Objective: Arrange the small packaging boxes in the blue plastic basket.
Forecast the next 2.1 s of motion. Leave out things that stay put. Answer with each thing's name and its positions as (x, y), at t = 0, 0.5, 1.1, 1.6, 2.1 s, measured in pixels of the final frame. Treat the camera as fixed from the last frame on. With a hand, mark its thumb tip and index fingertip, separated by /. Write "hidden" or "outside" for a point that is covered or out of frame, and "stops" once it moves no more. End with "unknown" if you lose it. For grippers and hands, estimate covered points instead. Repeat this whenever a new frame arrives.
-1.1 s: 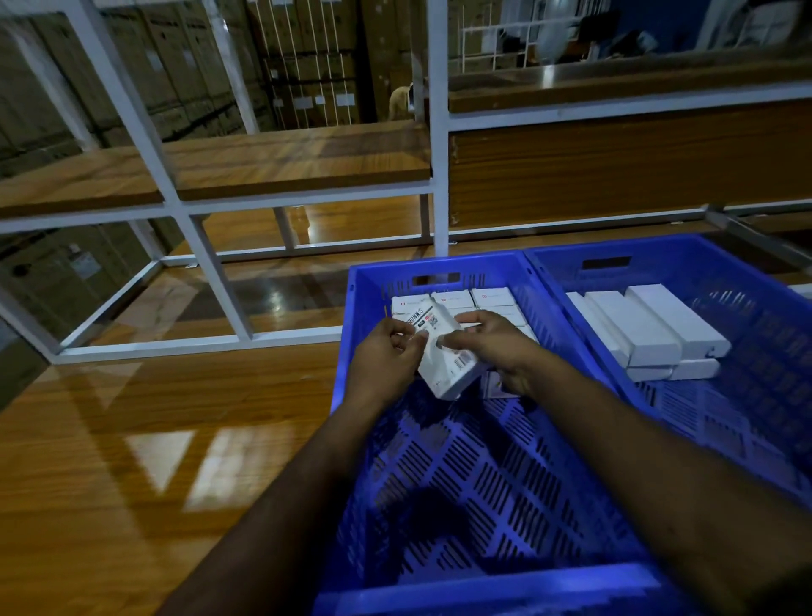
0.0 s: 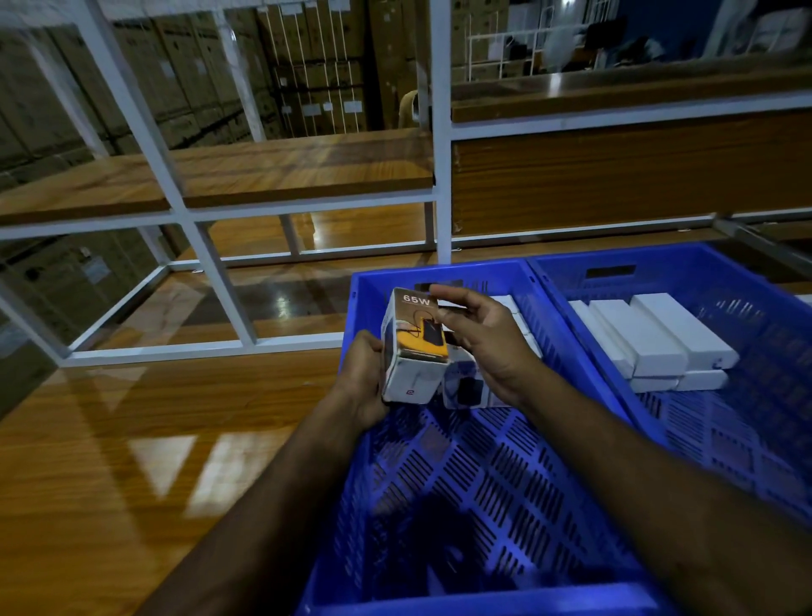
small white printed charger box: (415, 347) (413, 346) (415, 350) (416, 367) (424, 368)
left hand: (383, 345)/(417, 343) (378, 340)/(402, 337) (401, 357)/(402, 348) (431, 366)/(387, 354) (434, 346)/(401, 317)
right hand: (439, 310)/(431, 291) (431, 312)/(434, 290) (427, 362)/(413, 323) (446, 367)/(420, 338) (473, 333)/(495, 311)

